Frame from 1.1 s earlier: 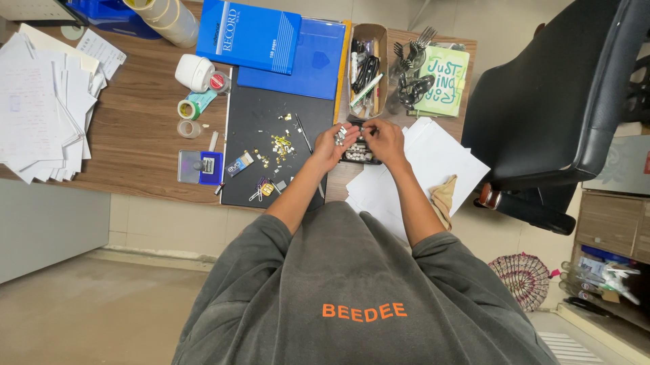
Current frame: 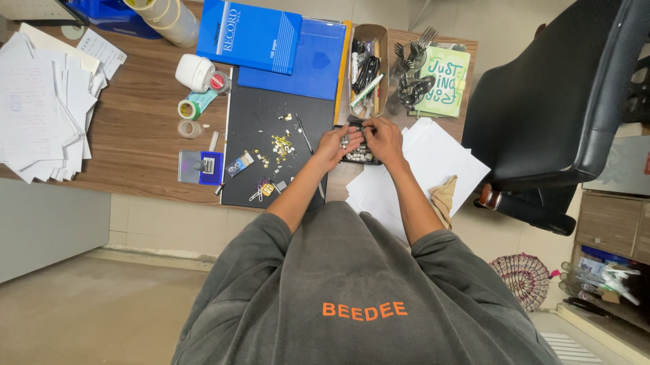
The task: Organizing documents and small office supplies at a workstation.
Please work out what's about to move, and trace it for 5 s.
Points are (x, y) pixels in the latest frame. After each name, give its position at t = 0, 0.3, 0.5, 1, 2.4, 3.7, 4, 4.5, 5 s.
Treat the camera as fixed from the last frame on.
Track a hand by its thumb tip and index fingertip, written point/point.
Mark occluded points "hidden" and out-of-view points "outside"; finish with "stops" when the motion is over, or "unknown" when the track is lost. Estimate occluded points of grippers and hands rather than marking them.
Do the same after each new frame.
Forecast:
right hand: (367, 128)/(366, 124) (354, 131)/(358, 128) (364, 130)/(367, 126) (354, 140)/(358, 131) (354, 133)/(357, 129) (361, 132)/(360, 121) (353, 131)/(356, 124) (359, 131)/(361, 121) (348, 143)/(348, 138)

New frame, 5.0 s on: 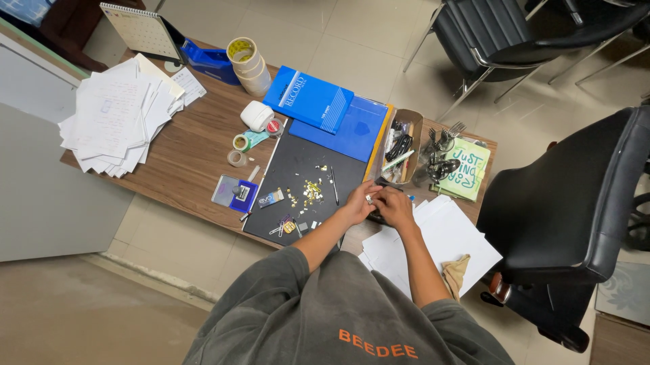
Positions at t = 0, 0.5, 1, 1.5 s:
right hand: (375, 200)/(375, 197) (383, 191)/(385, 190) (397, 195)/(394, 191) (374, 199)/(375, 192)

